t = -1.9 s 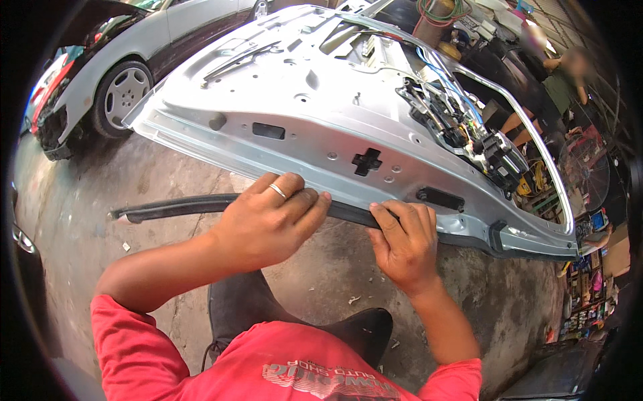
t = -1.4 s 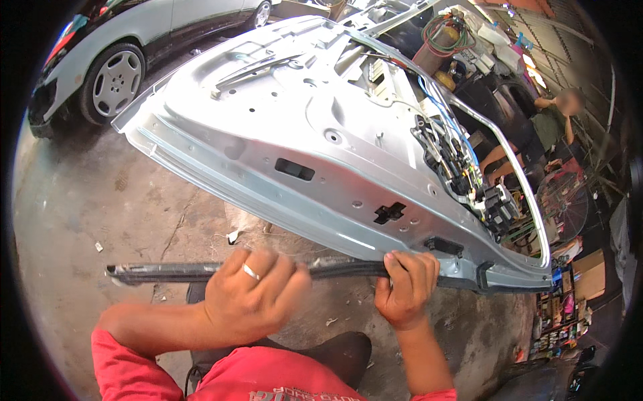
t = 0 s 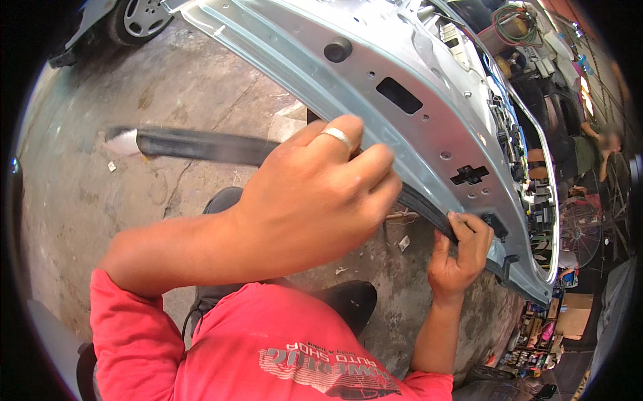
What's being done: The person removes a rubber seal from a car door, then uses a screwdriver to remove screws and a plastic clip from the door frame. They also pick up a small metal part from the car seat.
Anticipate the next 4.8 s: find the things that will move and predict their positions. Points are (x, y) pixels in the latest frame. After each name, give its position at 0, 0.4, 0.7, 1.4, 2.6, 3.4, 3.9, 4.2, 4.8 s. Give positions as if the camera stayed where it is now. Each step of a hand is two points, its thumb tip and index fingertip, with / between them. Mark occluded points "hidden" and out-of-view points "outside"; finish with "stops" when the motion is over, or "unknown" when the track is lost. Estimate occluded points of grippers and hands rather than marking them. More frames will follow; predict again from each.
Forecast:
black rubber door seal: (407, 197) (404, 188) (409, 192) (386, 157) (342, 126) (288, 70) (315, 95) (315, 98) (326, 91)
scrap of white masking tape: (123, 141) (152, 50) (154, 52) (179, 35) (228, 20) (251, 57) (242, 59) (238, 71) (236, 150)
left hand: (355, 196)/(371, 175) (370, 180)/(375, 165) (366, 185)/(373, 166) (102, 56)/(111, 15) outside (209, 37)/outside (211, 61)/(230, 2) (233, 56)/outside (202, 63)/(193, 25)
right hand: (438, 229)/(452, 213) (400, 196)/(414, 170) (401, 193)/(413, 175) (395, 178)/(416, 169) (280, 303)/(293, 290) (268, 69)/(266, 38) (261, 79)/(252, 52) (249, 79)/(242, 43) (245, 67)/(241, 59)

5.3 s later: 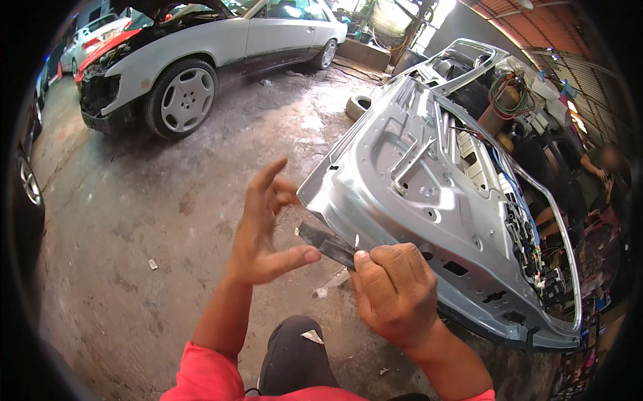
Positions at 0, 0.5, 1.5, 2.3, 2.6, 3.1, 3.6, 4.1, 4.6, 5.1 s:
black rubber door seal: (427, 301) (423, 297) (407, 297) (416, 298) (416, 296) (415, 300) (393, 280) (385, 281) (407, 288) (426, 291)
left hand: (319, 259)/(294, 178) (339, 278)/(322, 173) (307, 227)/(286, 216) (320, 256)/(304, 227) (326, 245)/(331, 195) (334, 231)/(334, 191) (336, 229)/(337, 199) (338, 223)/(336, 194) (340, 231)/(328, 188) (327, 230)/(318, 178)
right hand: (363, 269)/(363, 261) (365, 268)/(363, 258) (365, 269)/(366, 253) (364, 263)/(364, 255) (362, 263)/(364, 252) (349, 256)/(349, 256) (359, 239)/(356, 224) (350, 256)/(349, 240) (331, 377)/(341, 367) (379, 355)/(383, 351)

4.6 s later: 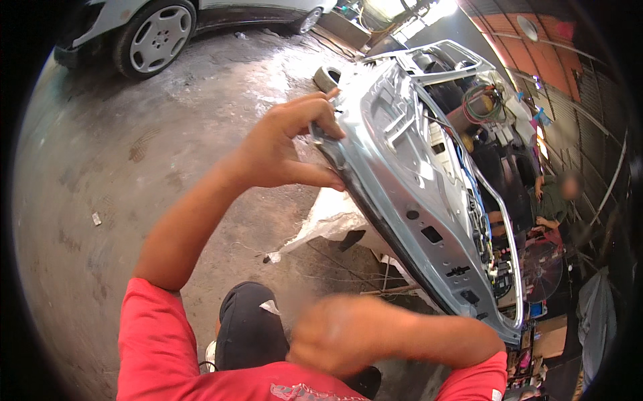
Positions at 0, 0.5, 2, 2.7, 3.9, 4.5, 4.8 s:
black rubber door seal: (402, 253) (407, 260) (357, 313) stops
left hand: (336, 186)/(332, 138) (319, 183)/(323, 126) (368, 126)/(362, 89) (367, 138)/(360, 136) (415, 192)/(403, 181) (425, 172)/(419, 164) (495, 155)/(492, 154)
right hand: (314, 349)/(323, 337) (349, 326)/(351, 322) outside outside outside outside outside

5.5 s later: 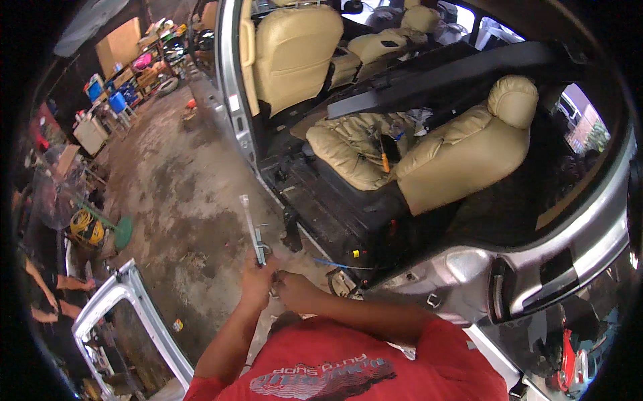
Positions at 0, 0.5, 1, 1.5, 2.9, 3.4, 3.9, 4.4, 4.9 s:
bunch of long metal wrenches: (255, 237) (344, 144) (348, 146) hidden hidden hidden hidden hidden hidden
left hand: (274, 255)/(270, 254) (334, 162)/(330, 153) (335, 148)/(338, 139) (376, 151)/(386, 141) (400, 205)/(410, 195) (392, 196)/(399, 187) (351, 135)/(355, 126) (356, 142)/(361, 133) (367, 152)/(373, 142)
right hand: (271, 290)/(272, 283) (350, 249)/(356, 243) (341, 301)/(352, 302) (332, 304)/(342, 303) (295, 351)/(295, 349) (292, 353)/(292, 353) (280, 323)/(281, 327) (283, 312)/(287, 315) (276, 322)/(276, 324)

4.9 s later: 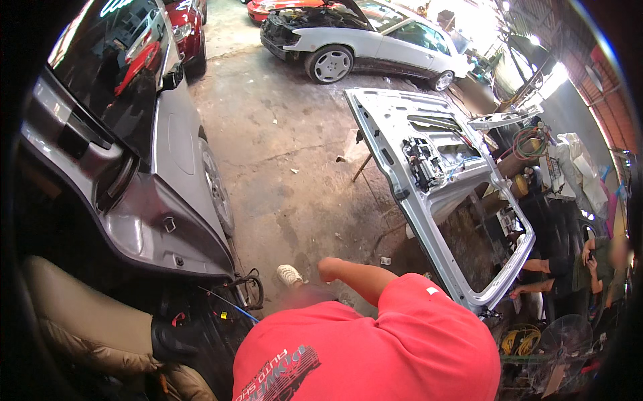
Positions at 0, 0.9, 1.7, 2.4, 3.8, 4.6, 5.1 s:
left hand: outside outside outside outside outside (230, 393)/(205, 390) (266, 355)/(245, 363)
right hand: (326, 277)/(326, 275) (323, 276)/(324, 272) (310, 282)/(309, 276) (323, 285)/(324, 280) (342, 265)/(344, 260) (396, 138)/(399, 130) (395, 136)/(396, 131)

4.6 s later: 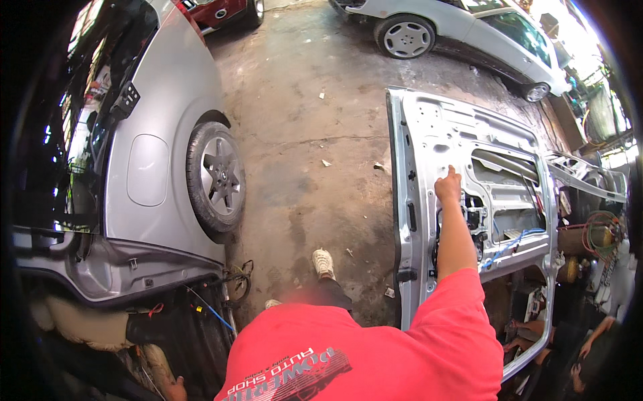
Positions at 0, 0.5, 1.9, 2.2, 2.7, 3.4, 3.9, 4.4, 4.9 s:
small metal part: hidden hidden (139, 369) (139, 369) (139, 369) (139, 369) (143, 375) (149, 368) (160, 357)
small dark clip: hidden hidden (203, 278) (212, 294) (160, 360) (160, 360) (160, 360) hidden hidden
left hand: (177, 379)/(162, 370) (201, 373)/(188, 369) (201, 277)/(202, 276) (211, 298)/(210, 296) (157, 365)/(153, 365) (155, 375)/(149, 375) (144, 373)/(144, 374) (154, 366)/(155, 368) (151, 380)/(152, 378)
right hand: (442, 179)/(452, 166) (450, 163)/(454, 156) (302, 311)/(307, 302) (291, 303)/(293, 294) (274, 267)/(276, 259) (282, 256)/(284, 250) (255, 282)/(257, 273) (279, 280)/(283, 270) (265, 305)/(269, 298)

